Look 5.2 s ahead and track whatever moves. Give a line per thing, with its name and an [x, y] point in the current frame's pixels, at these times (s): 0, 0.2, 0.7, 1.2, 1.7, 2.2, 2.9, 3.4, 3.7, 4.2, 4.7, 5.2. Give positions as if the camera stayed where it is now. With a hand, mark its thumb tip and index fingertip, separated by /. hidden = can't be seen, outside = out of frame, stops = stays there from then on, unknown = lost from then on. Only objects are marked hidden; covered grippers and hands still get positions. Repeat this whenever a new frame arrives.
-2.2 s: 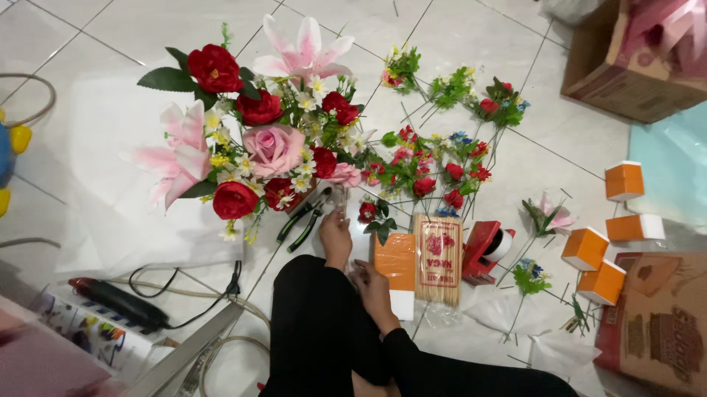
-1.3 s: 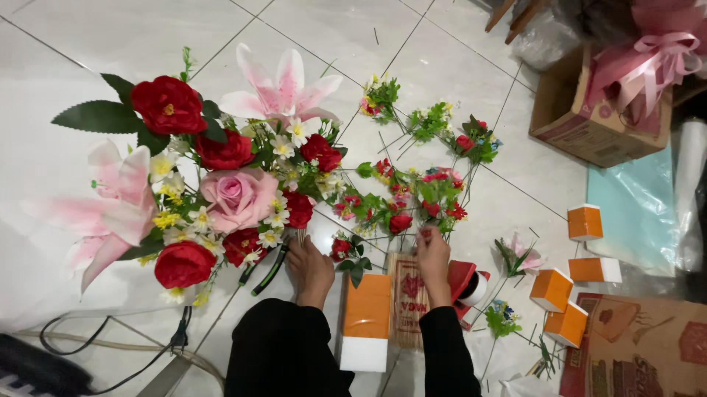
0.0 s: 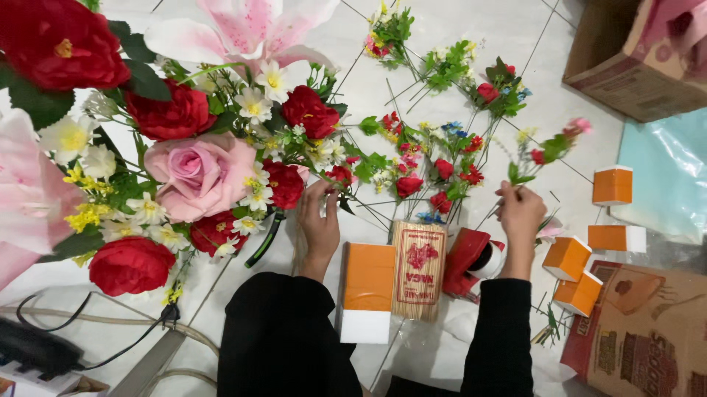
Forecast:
large red rose stem with dark leaves: [487, 94] [487, 94] [487, 94] [487, 94] [487, 94] [487, 94] [479, 89] [488, 122] [545, 163] [525, 186] [579, 258] [602, 272]
small red rose stem with dark leaves: [340, 176] [322, 183] [368, 159] [359, 170] [353, 172] [351, 167] [349, 161] [373, 166] stops
pink blossom sprig with green leaves: [558, 142] [494, 168] [497, 175] stops
left hand: [335, 199]/[332, 188] [318, 203]/[315, 195] [333, 197]/[287, 186] [363, 212]/[363, 210] [353, 208]/[354, 205] [349, 200]/[351, 199] [347, 197]/[352, 192] [350, 210]/[357, 195] [349, 210]/[360, 194] [366, 222]/[369, 197] [351, 255]/[361, 241] [304, 313]/[310, 309]
right hand: [504, 191]/[499, 201] [463, 211]/[503, 203] [400, 249]/[390, 241] [359, 268]/[354, 256] [364, 271]/[363, 259] [414, 192]/[430, 180] [452, 173]/[461, 174] [498, 213]/[511, 198] [468, 248]/[477, 227] [437, 293]/[447, 279] [471, 374]/[479, 355] [482, 373]/[491, 364]

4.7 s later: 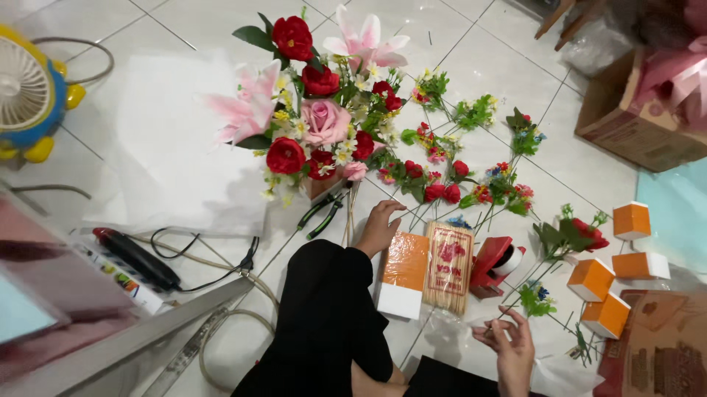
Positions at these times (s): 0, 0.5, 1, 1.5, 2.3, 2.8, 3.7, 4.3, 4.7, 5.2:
large red rose stem with dark leaves: [583, 235] [618, 265] [655, 280] [562, 238] [465, 250] [460, 251] [450, 216] [457, 219] [464, 220] [466, 202]
bamboo skewer: hidden hidden hidden hidden hidden hidden [457, 353] [439, 344] [440, 335] [429, 302]
left hand: [400, 223]/[408, 214] [366, 245]/[372, 240] [380, 255]/[387, 252] [450, 313]/[456, 295] [444, 298]/[446, 290] [444, 300]/[442, 294] [444, 300]/[447, 286] [449, 312]/[454, 295] [448, 313]/[451, 290] [439, 299]/[437, 289]
right hand: [496, 327]/[503, 315] [506, 330]/[514, 324] [522, 344]/[530, 337] [480, 324]/[485, 312] [446, 326]/[448, 323] [454, 314]/[455, 315] outside outside outside [506, 291]/[509, 293]

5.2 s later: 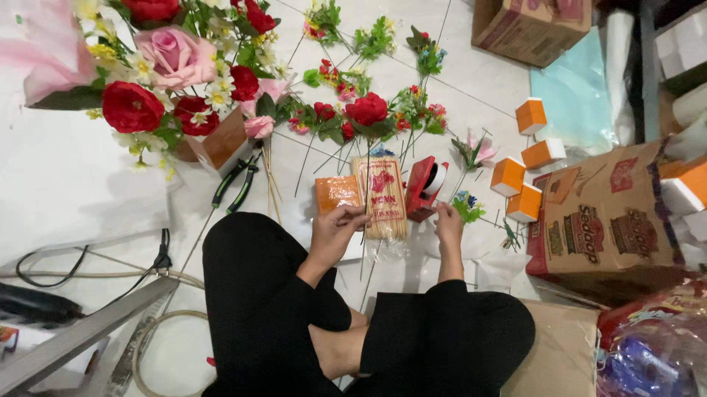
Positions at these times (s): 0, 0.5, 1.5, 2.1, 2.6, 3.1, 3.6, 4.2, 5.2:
large red rose stem with dark leaves: [368, 111] [371, 114] [357, 113] [371, 119] [392, 125] [401, 128] [431, 134] [452, 139] [423, 141]
bamboo skewer: [363, 232] [363, 227] [367, 233] [369, 237] [371, 250] [370, 251] [381, 237] [389, 238] [383, 235]
left hand: [371, 225]/[368, 216] [369, 223]/[366, 213] [370, 221]/[365, 211] [375, 227]/[368, 215] [380, 234]/[362, 222] [380, 236]/[361, 231] [386, 245]/[377, 220] [390, 250]/[390, 243] [387, 245]/[385, 238]
right hand: [437, 202]/[440, 204] [436, 196]/[433, 202] [423, 221]/[422, 227] [417, 233]/[418, 236] [384, 228]/[387, 225] [380, 228]/[388, 225] [387, 229]/[391, 230] [394, 232]/[401, 214] [387, 226]/[393, 229]

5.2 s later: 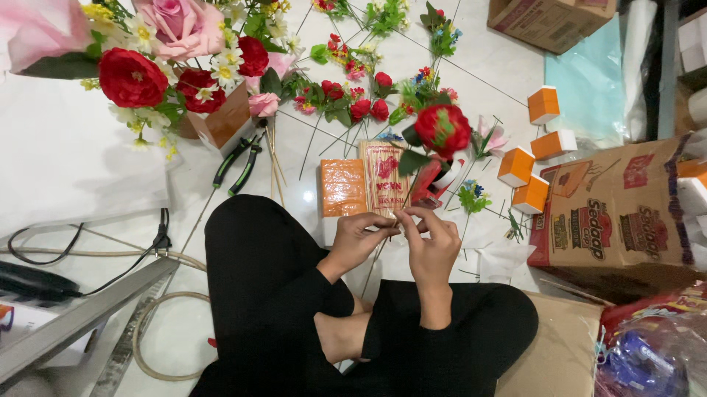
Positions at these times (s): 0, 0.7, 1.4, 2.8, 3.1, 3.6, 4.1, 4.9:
large red rose stem with dark leaves: [442, 129] [429, 128] [312, 116] [312, 130] [304, 126] [308, 128] [310, 139] [332, 123]
bamboo skewer: [394, 226] [399, 232] [373, 226] [390, 239] [390, 239] [384, 227] [384, 235] [380, 231]
left hand: [398, 236]/[396, 229] [396, 257]/[400, 224] [364, 205]/[363, 203] [378, 215]/[371, 213] [374, 209]/[365, 207] [378, 212]/[369, 211] [379, 223]/[373, 219] [377, 212]/[369, 207]
right hand: [399, 218]/[406, 221] [400, 230]/[402, 227] [415, 235]/[416, 233] [363, 242]/[404, 223] [370, 229]/[382, 230] [392, 227]/[392, 228] [385, 231]/[383, 234] [367, 234]/[382, 227]

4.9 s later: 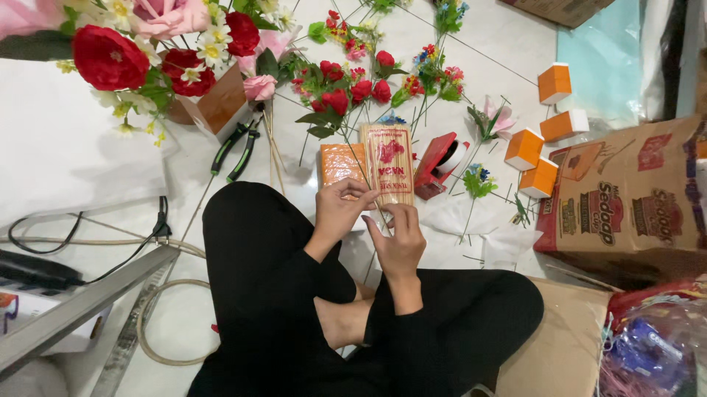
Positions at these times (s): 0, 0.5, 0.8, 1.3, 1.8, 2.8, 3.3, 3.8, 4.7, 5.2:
large red rose stem with dark leaves: [331, 106] [330, 105] [340, 107] [357, 95] [338, 86] [341, 88] [344, 87] [348, 87] [355, 88] [329, 96]
left hand: [379, 199]/[371, 194] [383, 200]/[375, 195] [384, 210]/[379, 201] [388, 210]/[383, 201] [379, 198]/[372, 192] [381, 200]/[373, 193] [381, 200]/[374, 194] [381, 200]/[375, 194] [393, 225]/[383, 195] [389, 210]/[377, 194]
right hand: [369, 222]/[385, 214] [383, 217]/[387, 220] [383, 226]/[379, 217] [384, 222]/[398, 211] [443, 173]/[436, 181] [439, 195]/[433, 205] [426, 200]/[427, 207] [392, 222]/[395, 224] [391, 223]/[399, 227] [388, 216]/[399, 220]

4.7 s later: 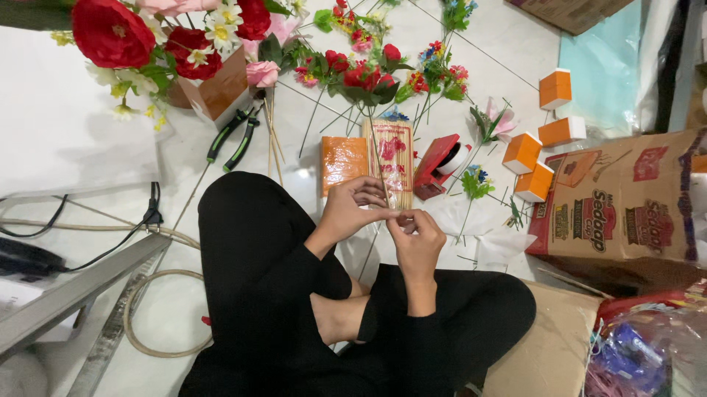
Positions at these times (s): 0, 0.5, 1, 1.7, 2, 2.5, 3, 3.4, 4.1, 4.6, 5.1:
large red rose stem with dark leaves: [366, 81] [338, 88] [348, 88] [353, 77] [337, 73] [355, 84] [339, 83] [317, 89] [339, 83] [354, 85] [315, 83]
bamboo skewer: [390, 215] [392, 212] [393, 210] [393, 215] [392, 219] [396, 235] [393, 217] [389, 211] [394, 223] [399, 227] [389, 213]
left hand: [397, 224]/[388, 193] [394, 209]/[382, 192] [396, 206]/[390, 200] [387, 200]/[389, 191] [384, 197]/[384, 188] [395, 215]/[395, 207] [388, 197]/[382, 188] [381, 192]/[375, 186] [387, 200]/[385, 193] [392, 206]/[391, 195] [376, 189]/[373, 179]
right hand: [394, 222]/[402, 226] [391, 214]/[403, 219] [395, 215]/[408, 217] [407, 219]/[409, 207] [414, 218]/[422, 204] [397, 227]/[400, 222] [399, 232]/[422, 217] [386, 218]/[392, 223] [397, 219]/[392, 223] [404, 221]/[388, 232] [387, 219]/[393, 223]

